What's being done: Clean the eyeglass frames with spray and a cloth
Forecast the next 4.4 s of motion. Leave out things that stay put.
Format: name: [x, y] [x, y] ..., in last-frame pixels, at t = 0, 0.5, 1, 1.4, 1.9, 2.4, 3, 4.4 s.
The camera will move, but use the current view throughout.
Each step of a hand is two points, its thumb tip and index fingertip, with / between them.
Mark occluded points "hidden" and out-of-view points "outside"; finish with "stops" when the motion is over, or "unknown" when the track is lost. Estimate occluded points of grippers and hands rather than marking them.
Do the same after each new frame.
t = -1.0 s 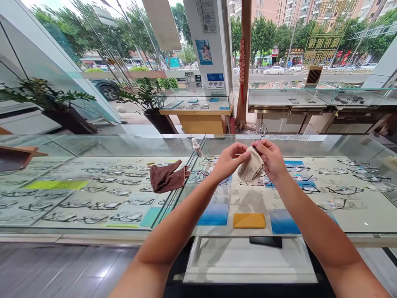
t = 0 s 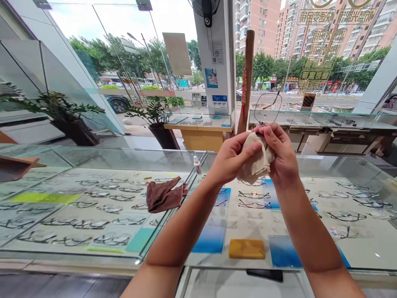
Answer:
beige cleaning cloth: [256, 159] [256, 157] [255, 158] [252, 157] [254, 157] [235, 150] [231, 147] [237, 147]
thin-rimmed eyeglass frames: [266, 118] [265, 123] [260, 123] [260, 123] [259, 122] [255, 150] [256, 151] [253, 154]
left hand: [266, 145]/[265, 145] [264, 144]/[262, 138] [263, 141]/[262, 150] [264, 142]/[259, 140] [252, 133]/[253, 150] [231, 118]/[231, 143] [225, 114]/[230, 140] [242, 135]/[244, 138]
right hand: [262, 126]/[263, 134] [257, 130]/[260, 135] [264, 126]/[262, 133] [257, 128]/[253, 134] [260, 127]/[258, 133] [251, 140]/[254, 145] [252, 142]/[254, 146] [245, 143]/[250, 148]

